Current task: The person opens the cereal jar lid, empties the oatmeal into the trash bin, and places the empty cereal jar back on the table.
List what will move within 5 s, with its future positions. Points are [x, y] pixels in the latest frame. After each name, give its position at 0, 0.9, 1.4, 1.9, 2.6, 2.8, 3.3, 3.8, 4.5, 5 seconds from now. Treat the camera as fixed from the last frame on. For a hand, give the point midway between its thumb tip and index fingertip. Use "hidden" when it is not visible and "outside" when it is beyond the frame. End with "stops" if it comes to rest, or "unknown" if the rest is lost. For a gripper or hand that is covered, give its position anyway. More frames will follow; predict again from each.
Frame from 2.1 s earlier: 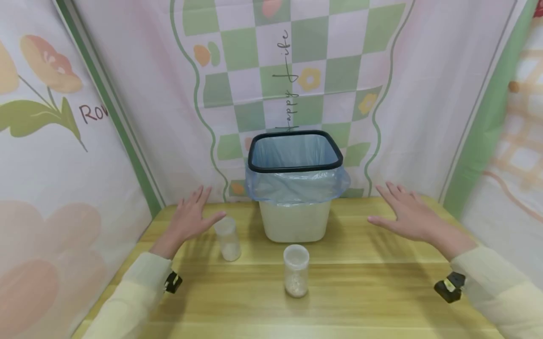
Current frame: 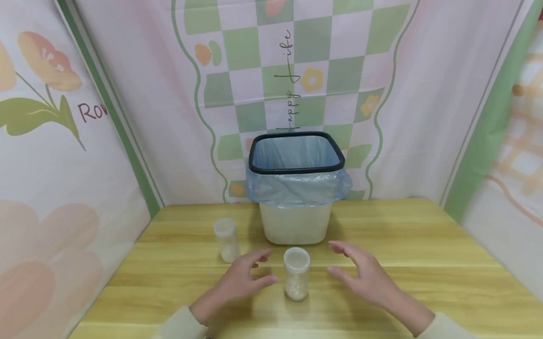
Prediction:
left hand: [285, 263] [308, 274] [313, 276] [314, 275] [312, 275] [310, 275] [307, 279] [306, 285] [305, 287] [306, 275]
right hand: [340, 256] [315, 258] [306, 261] [304, 260] [308, 256] [309, 257] [311, 261] [312, 265] [312, 266] [314, 256]

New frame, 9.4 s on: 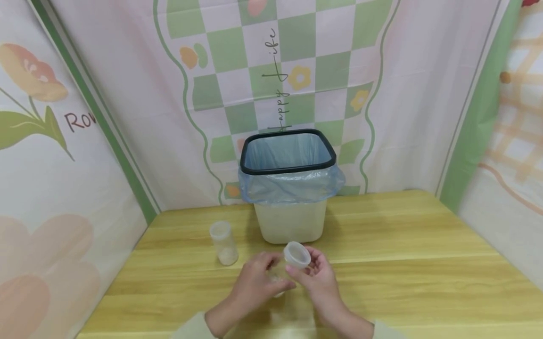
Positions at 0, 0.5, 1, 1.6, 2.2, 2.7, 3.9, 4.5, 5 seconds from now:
left hand: [300, 272] [299, 275] [296, 286] [294, 276] [297, 276] [294, 276] [296, 274] [297, 276] [296, 282]

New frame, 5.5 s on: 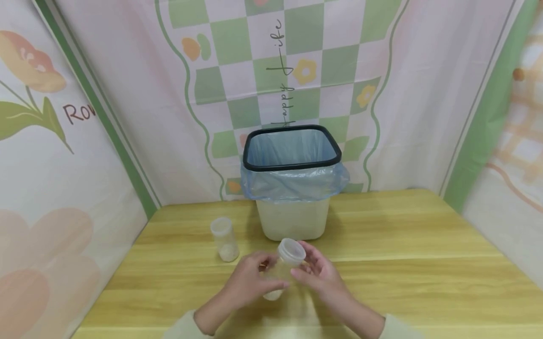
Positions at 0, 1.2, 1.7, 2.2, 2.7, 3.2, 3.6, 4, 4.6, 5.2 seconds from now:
round translucent jar lid: [292, 250] [298, 252] [295, 252] [298, 250] [307, 244] [318, 240] [329, 237] [337, 239] [343, 244] [347, 249]
right hand: [305, 256] [305, 256] [305, 256] [308, 254] [317, 249] [327, 245] [338, 241] [347, 243] [355, 247] [360, 254]

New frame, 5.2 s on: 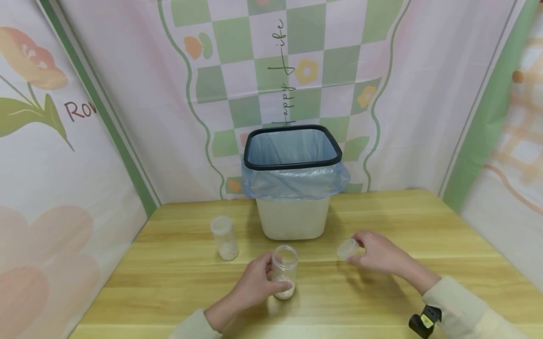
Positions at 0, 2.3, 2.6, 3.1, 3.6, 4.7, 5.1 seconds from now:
right hand: [360, 253] [370, 257] [372, 255] [365, 253] unknown

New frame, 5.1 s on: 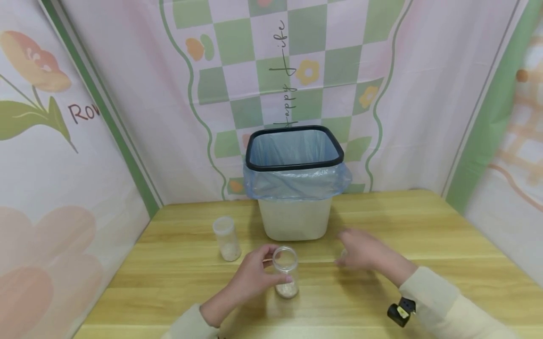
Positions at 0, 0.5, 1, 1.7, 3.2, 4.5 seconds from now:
clear plastic cereal jar with oatmeal: [286, 273] [286, 272] [287, 272] [292, 269] [301, 272] [312, 262]
left hand: [299, 264] [298, 263] [298, 263] [298, 261] [301, 264] [272, 226]
right hand: [347, 251] [339, 254] [334, 261] [323, 265] [311, 272] [323, 263]

